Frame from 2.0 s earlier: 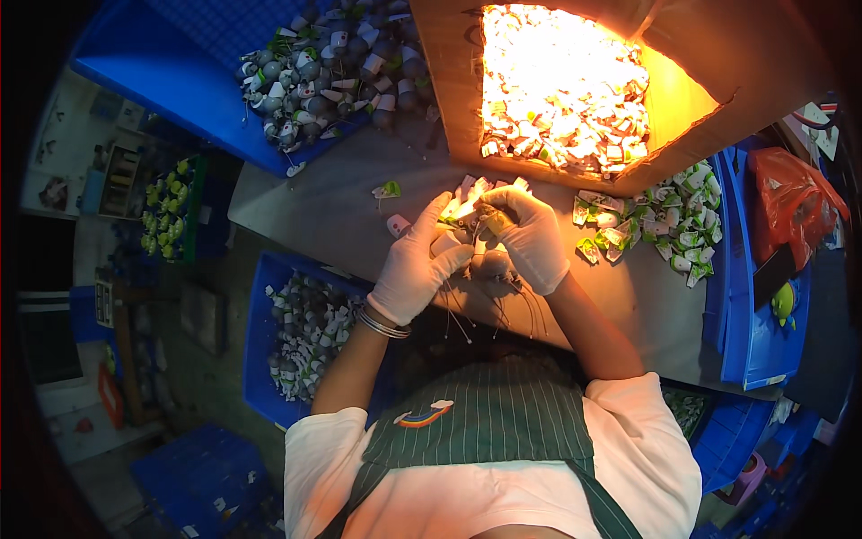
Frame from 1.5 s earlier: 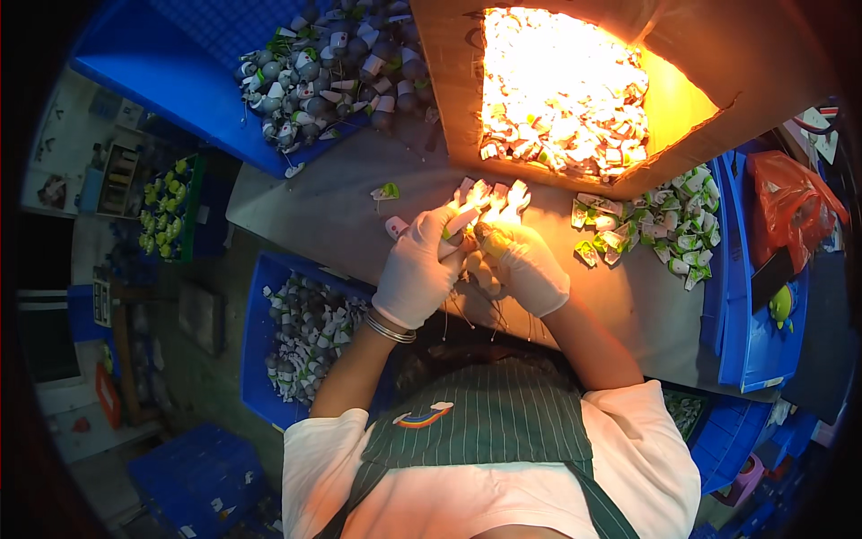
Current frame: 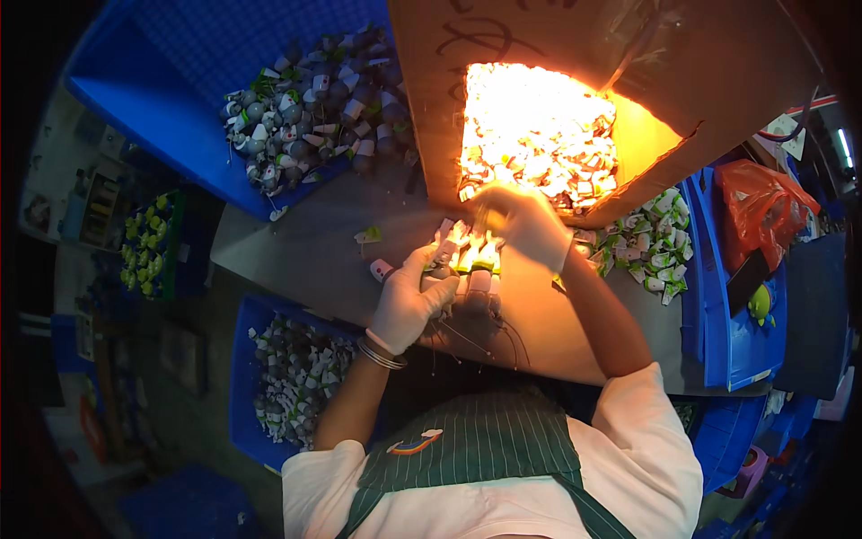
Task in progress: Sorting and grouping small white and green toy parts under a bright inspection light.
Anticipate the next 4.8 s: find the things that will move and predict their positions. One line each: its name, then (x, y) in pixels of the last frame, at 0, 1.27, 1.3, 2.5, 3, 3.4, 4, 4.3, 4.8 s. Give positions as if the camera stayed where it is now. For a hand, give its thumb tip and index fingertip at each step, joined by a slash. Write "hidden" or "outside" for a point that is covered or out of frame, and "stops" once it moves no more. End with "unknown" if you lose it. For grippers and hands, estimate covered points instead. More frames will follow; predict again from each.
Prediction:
white, green and grey toy arm: (439, 261) (464, 265) (466, 265) (457, 252) (441, 251) (447, 254) (470, 271) (455, 284) (431, 339)
left hand: (457, 283)/(451, 254) (483, 283)/(474, 248) (483, 284)/(476, 251) (477, 277)/(464, 251) (461, 277)/(446, 250) (467, 279)/(447, 249) (484, 296)/(469, 264) (469, 298)/(459, 276) (465, 298)/(468, 315)
right hand: (476, 213)/(476, 196) (483, 249)/(476, 226) (483, 250)/(476, 227) (489, 269)/(487, 234) (476, 260)/(476, 247) (467, 259)/(461, 244) (467, 268)/(465, 252) (502, 249)/(478, 273) (484, 292)/(474, 276)

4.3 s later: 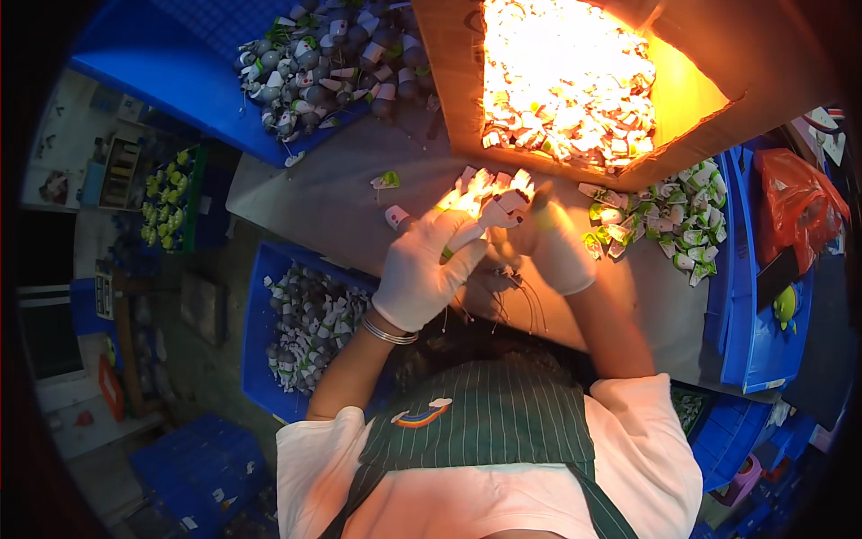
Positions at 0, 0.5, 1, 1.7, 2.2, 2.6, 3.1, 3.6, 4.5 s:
white, green and grey toy arm: (469, 233) (440, 291) hidden hidden hidden hidden hidden hidden hidden
bunch of white and green toy arms: (483, 202) (483, 202) (493, 211) (488, 220) (502, 235) (380, 296) (310, 378) (307, 358) hidden
left hand: (484, 249)/(474, 225) (479, 249)/(482, 268) (497, 212)/(483, 175) (469, 192)/(457, 187) (520, 229)/(491, 187) (393, 306)/(352, 259) (304, 387)/(299, 376) (348, 381)/(327, 387) (384, 361)/(374, 359)
right hand: (521, 197)/(494, 223) (501, 245)/(491, 227) (533, 208)/(539, 184) (519, 230)/(527, 209) (534, 233)/(524, 222) (386, 319)/(401, 254) (308, 389)/(289, 354) (339, 340)/(326, 333) (385, 283)/(386, 273)

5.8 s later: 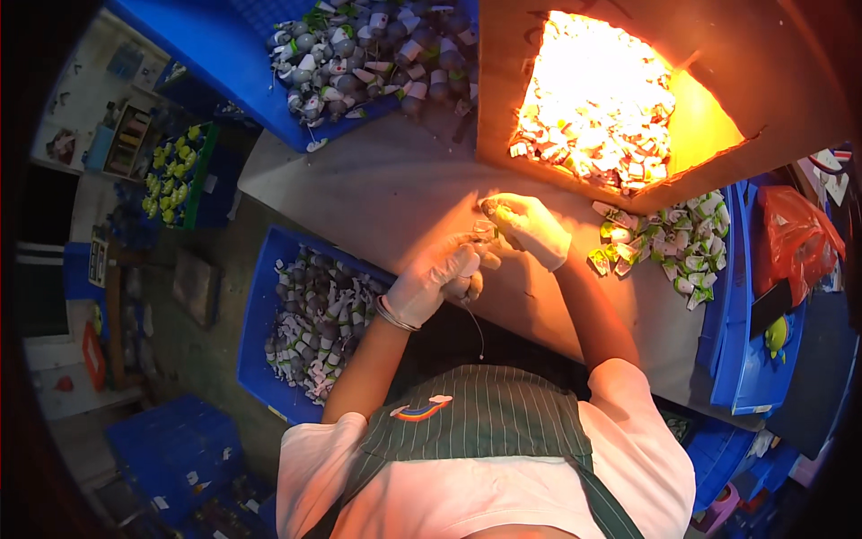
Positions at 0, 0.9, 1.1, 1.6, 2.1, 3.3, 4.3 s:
white, green and grey toy arm: (465, 256) (466, 249) (471, 249) (469, 249) (470, 253) (484, 241) (516, 236)
left hand: (469, 245)/(487, 242) (470, 267)/(455, 234) (479, 267)/(462, 234) (480, 261)/(472, 233) (468, 264)/(479, 239) (487, 250)/(483, 239) (510, 244)/(503, 243)
right hand: (488, 211)/(485, 219) (487, 226)/(485, 232) (494, 229)/(491, 234) (503, 242)/(491, 250) (494, 246)/(488, 252) (531, 80)/(531, 78) (514, 217)/(514, 199)

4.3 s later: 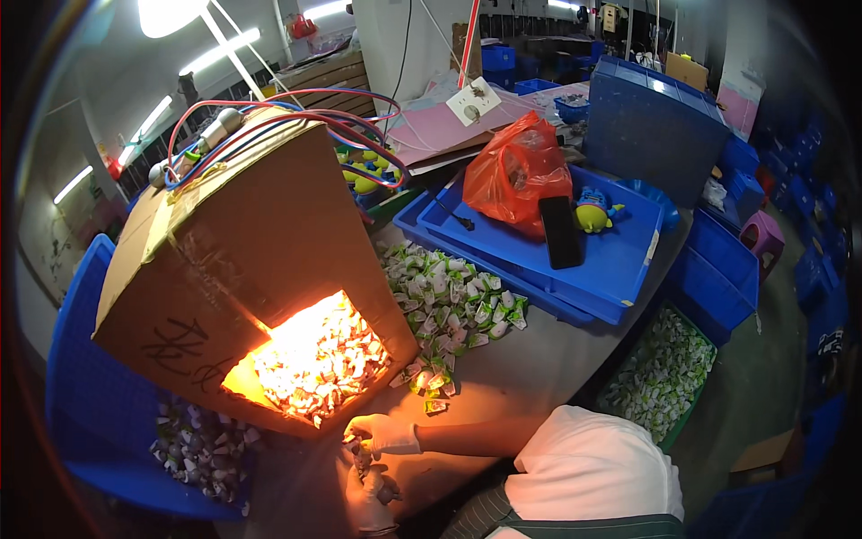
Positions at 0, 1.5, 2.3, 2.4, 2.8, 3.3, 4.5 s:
white, green and grey toy arm: (364, 462) (338, 456) (310, 490) (308, 491) (318, 488) (331, 488) (330, 480)
left hand: (370, 467)/(374, 467) (379, 458)/(370, 451) (352, 475)/(359, 464) (357, 479)/(367, 465) (374, 477)/(372, 466) (392, 476)/(366, 463) (376, 462)/(386, 463)
right hand: (357, 451)/(346, 442) (402, 425)/(395, 416) (396, 473)/(371, 467) (391, 477)/(367, 470) (380, 463)/(366, 452) (371, 471)/(366, 461) (374, 441)/(361, 430)

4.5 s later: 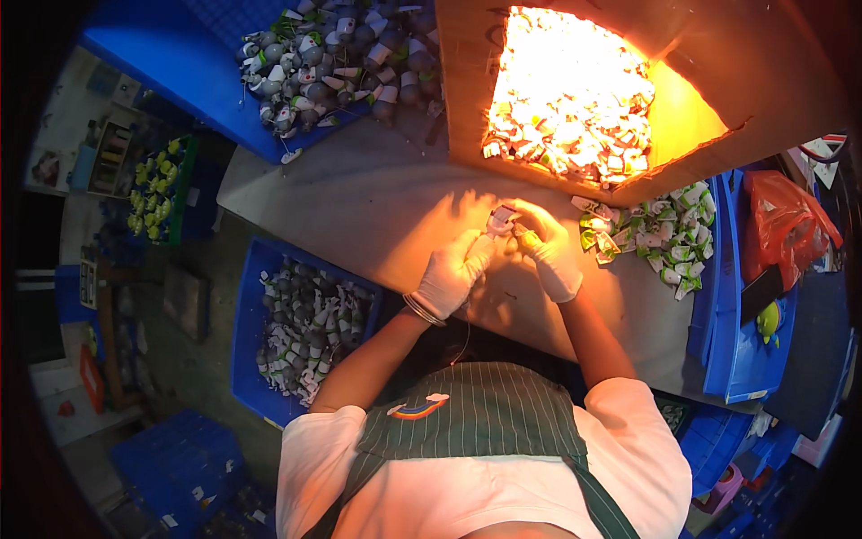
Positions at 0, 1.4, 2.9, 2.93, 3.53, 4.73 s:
white, green and grey toy arm: hidden (427, 221) (453, 236) (453, 234) (462, 234) (462, 219)
left hand: (491, 244)/(491, 252) (432, 212)/(442, 205) (459, 245)/(461, 221) (458, 245)/(460, 221) (472, 253)/(464, 223) (474, 231)/(473, 224)
right hand: (514, 227)/(512, 203) (483, 209)/(472, 208) (484, 228)/(470, 237) (483, 228)/(470, 236) (478, 228)/(480, 217) (473, 196)/(472, 188)

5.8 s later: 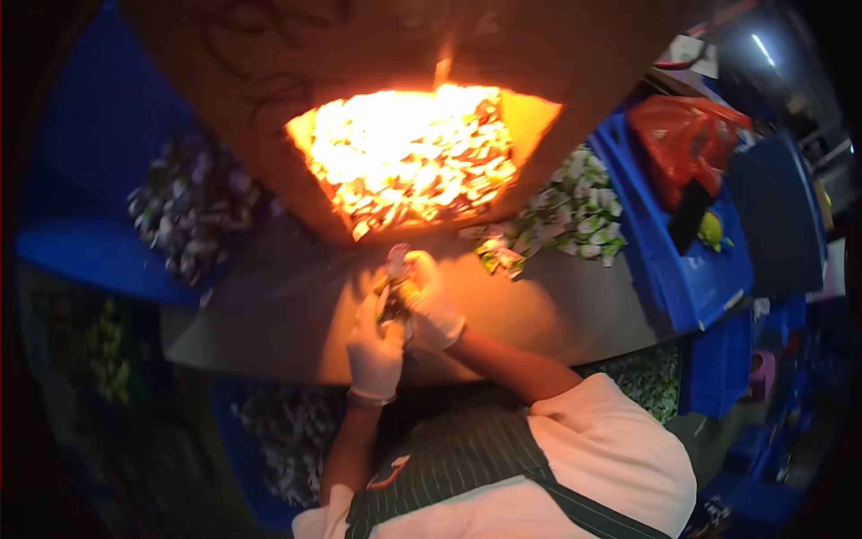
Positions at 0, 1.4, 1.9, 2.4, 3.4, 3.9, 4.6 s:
white, green and grey toy arm: (389, 298) (371, 313) (385, 320) (371, 339) (371, 308) (367, 319) hidden
left hand: (394, 316)/(377, 288) (391, 326)/(380, 303) (404, 331)/(380, 301) (388, 341)/(374, 315) (370, 280)/(361, 273) (277, 214)/(269, 219) (363, 324)/(370, 314)
right hand: (395, 277)/(392, 265) (396, 304)/(396, 292) (390, 317)/(384, 300) (413, 262)/(393, 319) (431, 283)/(421, 263) (414, 300)/(405, 288) (372, 282)/(363, 287)

